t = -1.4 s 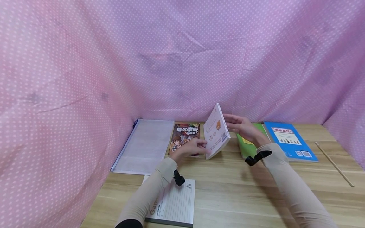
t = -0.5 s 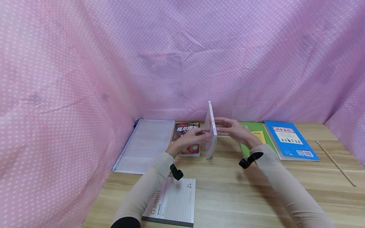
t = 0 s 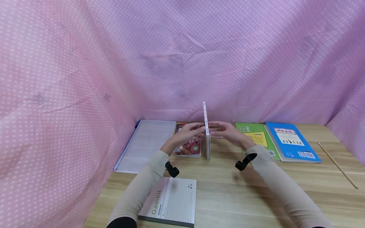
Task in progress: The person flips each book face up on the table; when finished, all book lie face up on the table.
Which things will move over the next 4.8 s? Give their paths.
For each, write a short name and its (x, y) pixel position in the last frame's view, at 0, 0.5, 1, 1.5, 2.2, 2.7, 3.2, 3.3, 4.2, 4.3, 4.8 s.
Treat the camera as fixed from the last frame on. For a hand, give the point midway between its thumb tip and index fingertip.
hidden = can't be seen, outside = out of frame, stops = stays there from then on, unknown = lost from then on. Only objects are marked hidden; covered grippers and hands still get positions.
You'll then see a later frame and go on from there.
white book with cartoon cat cover: (206, 130) (203, 132) (199, 132) (197, 134) (195, 136) (196, 136) (199, 137) (201, 137) (209, 137) (210, 137) (214, 137)
left hand: (203, 127) (198, 125) (193, 126) (189, 128) (183, 134) (180, 137) (184, 141) (186, 141) (194, 144) (195, 145) (198, 143)
right hand: (208, 129) (205, 133) (200, 134) (201, 135) (203, 134) (203, 133) (207, 134) (208, 134) (218, 134) (218, 134) (222, 133)

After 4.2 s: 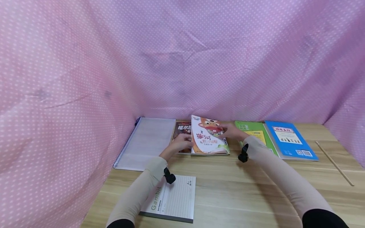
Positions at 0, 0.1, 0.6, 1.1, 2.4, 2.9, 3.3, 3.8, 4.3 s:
white book with cartoon cat cover: (209, 136) (210, 136) (213, 135) (216, 135) (218, 136) stops
left hand: (194, 141) (195, 143) (198, 141) (199, 141) (202, 143) stops
right hand: (217, 132) (218, 132) (222, 131) (225, 132) (228, 133) stops

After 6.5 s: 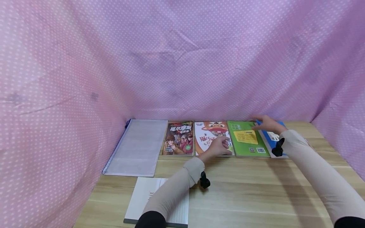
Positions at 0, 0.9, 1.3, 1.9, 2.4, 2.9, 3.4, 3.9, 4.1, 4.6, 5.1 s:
left hand: (231, 148) (234, 150) (235, 151) (236, 151) (238, 151) (238, 152) (238, 153) (237, 152) (238, 152) (237, 152) (238, 147)

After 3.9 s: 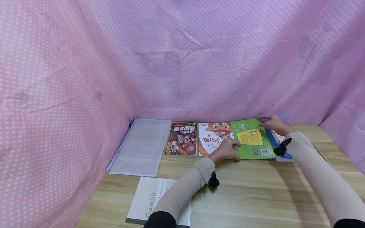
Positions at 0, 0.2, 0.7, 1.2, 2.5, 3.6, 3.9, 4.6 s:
green book: (251, 138) (251, 138) (251, 137) (250, 135) (236, 132) (229, 135) (232, 135) (237, 136)
left hand: (242, 154) (242, 154) (242, 154) (243, 149) (236, 127) (227, 135) (227, 137) (228, 143)
right hand: (258, 122) (260, 122) (262, 123) (260, 121) (237, 127) (231, 131) (233, 131) (239, 133)

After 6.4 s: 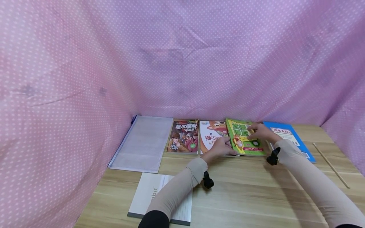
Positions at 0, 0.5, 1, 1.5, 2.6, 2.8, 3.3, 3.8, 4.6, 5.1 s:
green book: (245, 137) (245, 137) (246, 137) (251, 139) stops
left hand: (235, 146) (235, 146) (236, 146) (242, 148) (241, 154) (241, 153) (248, 146) (263, 148) (268, 149) (274, 152)
right hand: (248, 134) (248, 134) (249, 134) (254, 136) (253, 136) (253, 136) (260, 126) (277, 130) (285, 135) (291, 138)

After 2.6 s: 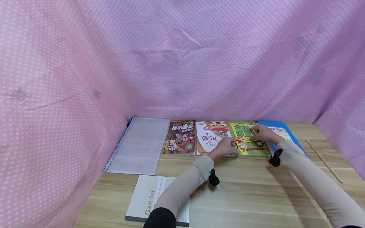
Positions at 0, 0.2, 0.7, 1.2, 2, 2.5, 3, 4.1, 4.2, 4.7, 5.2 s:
blue book: (281, 139) (281, 139) (281, 139) (281, 139) (281, 139) (280, 139) (280, 139) (281, 139) (282, 138) (282, 134) (273, 130)
left hand: (237, 153) (238, 152) (244, 145) (258, 146) (264, 147) (269, 150) (270, 153) (272, 155) (272, 155) (272, 148) (275, 136)
right hand: (249, 135) (249, 134) (255, 125) (272, 128) (279, 133) (285, 136) (286, 136) unknown

